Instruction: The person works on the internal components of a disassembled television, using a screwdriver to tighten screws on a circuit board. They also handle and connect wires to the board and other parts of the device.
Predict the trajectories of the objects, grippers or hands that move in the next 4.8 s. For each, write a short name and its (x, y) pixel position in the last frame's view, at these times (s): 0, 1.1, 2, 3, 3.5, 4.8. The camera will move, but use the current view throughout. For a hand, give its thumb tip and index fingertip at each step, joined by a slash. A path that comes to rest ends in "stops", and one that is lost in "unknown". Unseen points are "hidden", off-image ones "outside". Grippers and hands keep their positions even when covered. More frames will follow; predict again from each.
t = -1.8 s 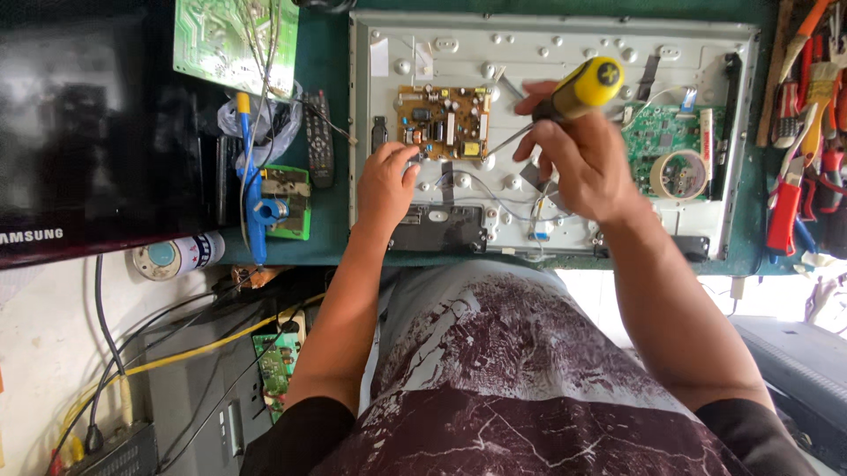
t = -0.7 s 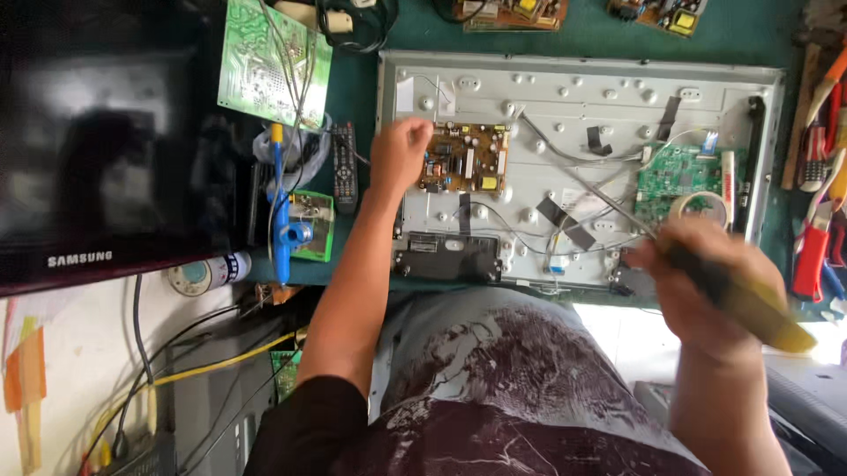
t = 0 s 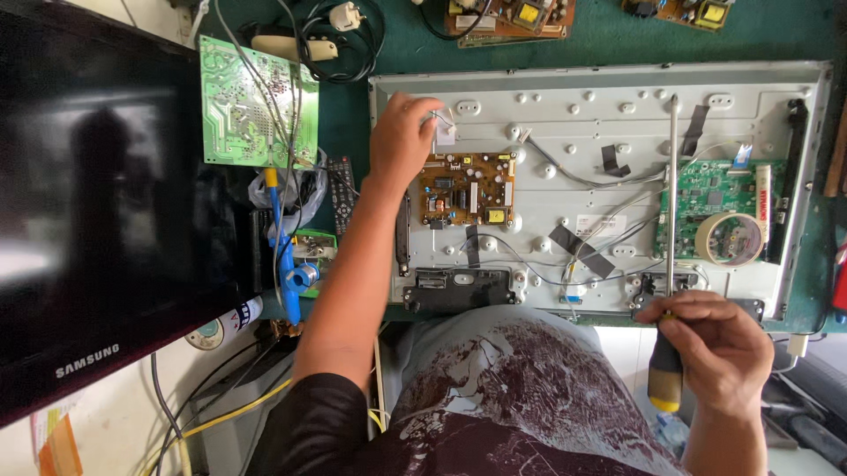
long screwdriver with yellow and black handle: (670, 271) (657, 249) (657, 252) (634, 252) (545, 242) (817, 237)
thin white wire with small plug: (439, 116) (435, 138) (442, 138) (438, 151) hidden (429, 124)
left hand: (432, 129)/(440, 110) (439, 147)/(441, 139) (442, 155)/(442, 148) (436, 161)/(441, 163) (536, 249)/(539, 208) (470, 256)/(466, 254)
right hand: (667, 335)/(679, 322) (654, 306)/(667, 297) (652, 307)/(664, 299) (633, 308)/(642, 296) (574, 293)/(572, 282) (581, 235)/(584, 227)

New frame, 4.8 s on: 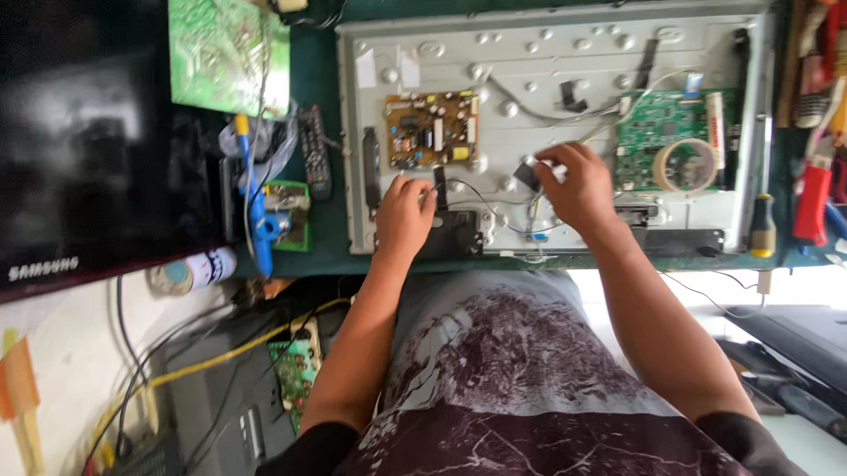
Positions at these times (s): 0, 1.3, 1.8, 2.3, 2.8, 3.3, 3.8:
gray multi-wire harness: (545, 116) (557, 133) (557, 131) (555, 129) (557, 129) (550, 129) (550, 129)
left hand: (434, 198)/(430, 197) (357, 158)/(340, 148) (343, 132)/(337, 121) (336, 125)/(342, 122) (339, 142)/(335, 119) (437, 241)/(434, 228) (431, 239)/(433, 234)
right hand: (538, 171)/(540, 161) (491, 119)/(487, 114) (484, 118)/(482, 111) (483, 116)/(482, 111) (488, 126)/(486, 113) (551, 256)/(554, 244) (604, 274)/(602, 269)

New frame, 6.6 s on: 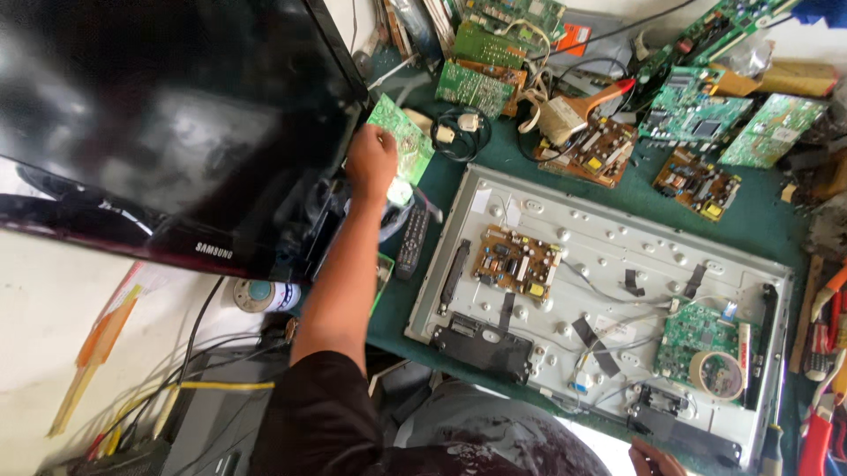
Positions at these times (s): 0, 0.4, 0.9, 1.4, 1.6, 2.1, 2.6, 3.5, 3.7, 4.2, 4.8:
gray power cord with white connector: (380, 143) (303, 193) outside outside outside outside outside outside outside outside outside
left hand: (390, 136)/(386, 139) (314, 212)/(309, 210) outside outside outside outside outside/(460, 471) outside outside outside outside

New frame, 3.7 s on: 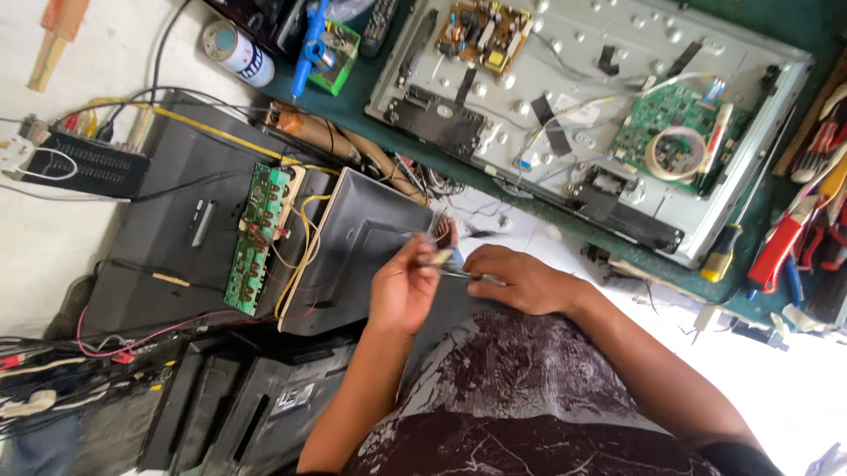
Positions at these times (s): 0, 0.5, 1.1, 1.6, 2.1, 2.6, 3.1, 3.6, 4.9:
gray power cord with white connector: (457, 272) (474, 254) (479, 223) (430, 138) (452, 123) (453, 128) (449, 130) stops
left hand: (415, 251)/(425, 242) (420, 255)/(406, 237) (482, 237)/(484, 213) (424, 81)/(416, 80) (436, 66)/(440, 71) (421, 75)/(430, 71) (442, 69)/(446, 83) (443, 68)/(448, 81) (441, 59)/(450, 43)
right hand: (470, 292)/(465, 288) (508, 279)/(506, 274) (484, 222)/(479, 212) (428, 176)/(439, 182) (454, 149)/(460, 153) (458, 160)/(460, 162) (450, 162)/(450, 166) stops

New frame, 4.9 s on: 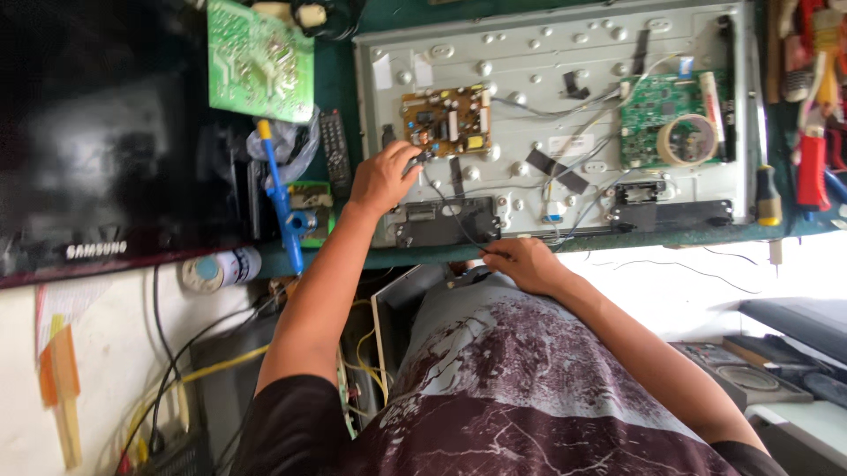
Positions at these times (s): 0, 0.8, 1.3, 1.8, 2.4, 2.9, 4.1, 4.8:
roll of masking tape: (687, 140) (687, 140) (687, 140) (669, 141) outside outside stops
white marker with red lettering: (712, 104) (712, 104) (716, 89) (669, 99) outside hidden hidden hidden
gray power cord with white connector: (470, 235) (478, 257) (461, 275) (448, 284) (482, 295) (509, 290) (535, 335) (568, 329)
left hand: (420, 172)/(421, 155) (477, 264)/(475, 269) (462, 294)/(460, 276) (463, 296)/(444, 289) (481, 290)/(470, 304) (492, 286)/(478, 287) (547, 357)/(539, 346) (461, 328)/(462, 325)
right hand: (484, 264)/(483, 260) (507, 285)/(486, 260) (706, 139)/(731, 104) (692, 130)/(695, 116) outside (662, 262)/(632, 247) (557, 344)/(560, 339) (797, 349)/(799, 359)

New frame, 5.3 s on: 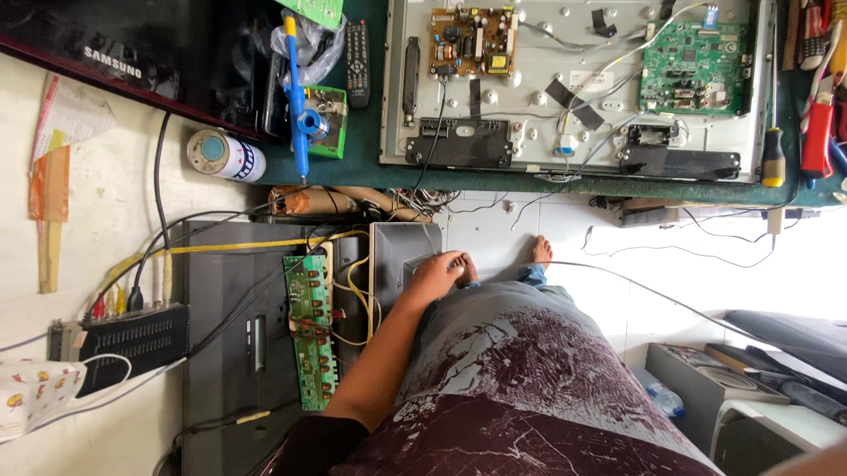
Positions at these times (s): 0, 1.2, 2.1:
gray power cord with white connector: (569, 263) (598, 254) (606, 254)
left hand: (460, 273)/(463, 261) (487, 310)/(480, 307) (506, 325)/(492, 322)

